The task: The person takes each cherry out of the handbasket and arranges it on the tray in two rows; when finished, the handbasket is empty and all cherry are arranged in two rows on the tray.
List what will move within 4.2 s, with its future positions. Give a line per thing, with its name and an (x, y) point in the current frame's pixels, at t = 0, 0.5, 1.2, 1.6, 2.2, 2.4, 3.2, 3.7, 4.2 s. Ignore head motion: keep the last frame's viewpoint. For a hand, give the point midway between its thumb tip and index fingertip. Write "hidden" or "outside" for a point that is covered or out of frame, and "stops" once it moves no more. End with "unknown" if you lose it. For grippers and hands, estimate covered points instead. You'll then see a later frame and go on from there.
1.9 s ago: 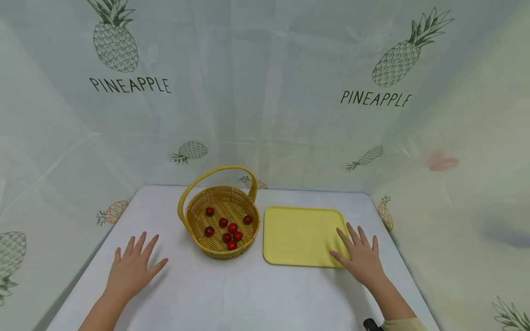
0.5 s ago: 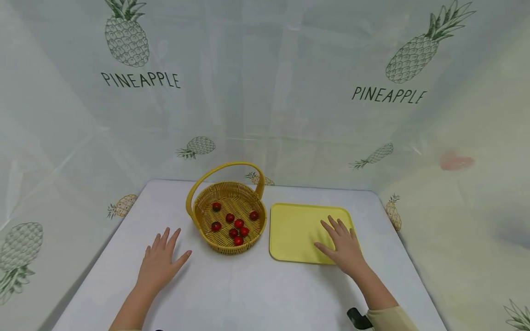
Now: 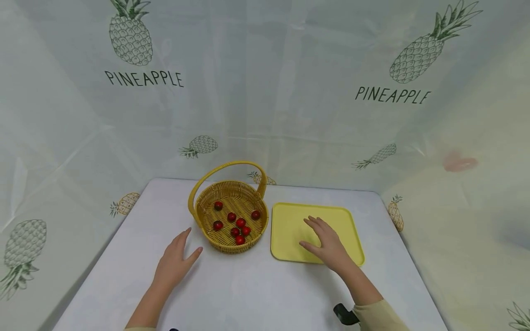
left hand: (193, 241) (201, 243) (207, 238) (209, 238) stops
right hand: (304, 234) (282, 234) (256, 230) (245, 228) (237, 229) (236, 228) (235, 231) stops

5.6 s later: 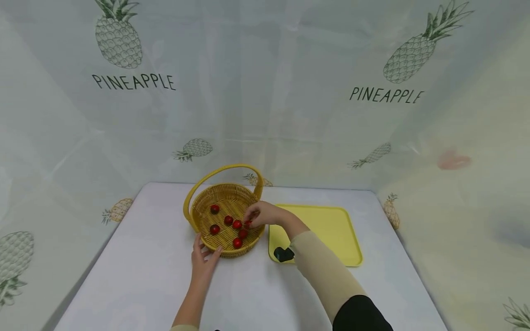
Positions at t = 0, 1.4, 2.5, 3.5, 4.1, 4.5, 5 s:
dark red cherry: (248, 223) (279, 218) stops
right hand: (248, 227) (279, 222) (280, 220) (281, 218) (281, 218) (282, 216) (278, 210)

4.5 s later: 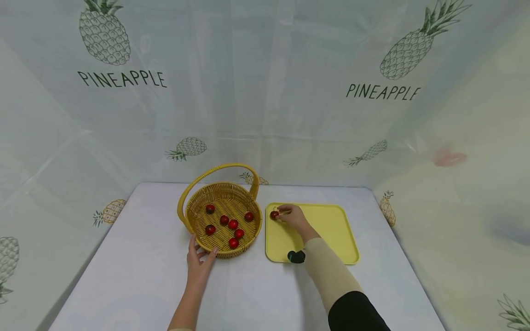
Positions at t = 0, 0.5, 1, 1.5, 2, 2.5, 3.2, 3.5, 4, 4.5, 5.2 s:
right hand: (278, 215) (274, 210) (260, 212) (242, 218) (232, 228) (227, 234) (229, 243) (231, 245) (231, 247) stops

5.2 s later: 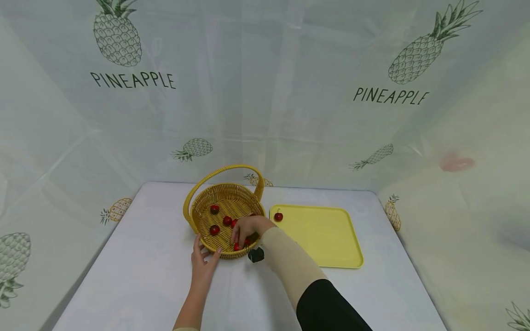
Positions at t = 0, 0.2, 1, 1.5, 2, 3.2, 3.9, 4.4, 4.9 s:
bright red cherry: (236, 246) (236, 246) (235, 239) (242, 229) (254, 228) (288, 222) (290, 218) stops
right hand: (235, 250) (235, 250) (233, 243) (240, 234) (253, 234) (286, 226) (290, 223) stops

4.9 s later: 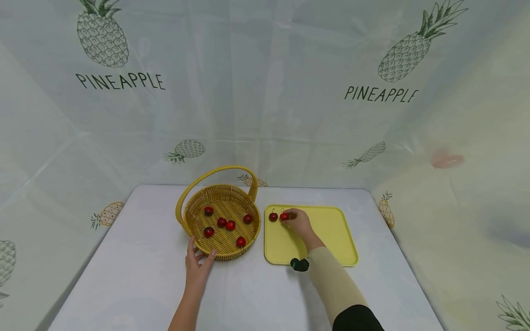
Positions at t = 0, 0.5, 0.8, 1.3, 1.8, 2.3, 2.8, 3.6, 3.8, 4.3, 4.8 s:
right hand: (284, 220) (285, 220) (284, 219) (284, 219) (283, 216) (272, 213) (250, 217) (234, 238) (235, 241) (237, 246) (238, 248)

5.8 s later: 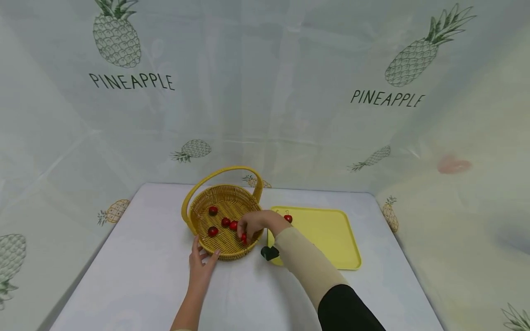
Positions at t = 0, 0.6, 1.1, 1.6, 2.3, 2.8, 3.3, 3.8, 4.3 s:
bright red cherry: (244, 238) (251, 227) (262, 224) (276, 225) (291, 222) (298, 220) stops
right hand: (244, 243) (250, 232) (262, 228) (275, 228) (291, 226) (298, 223) stops

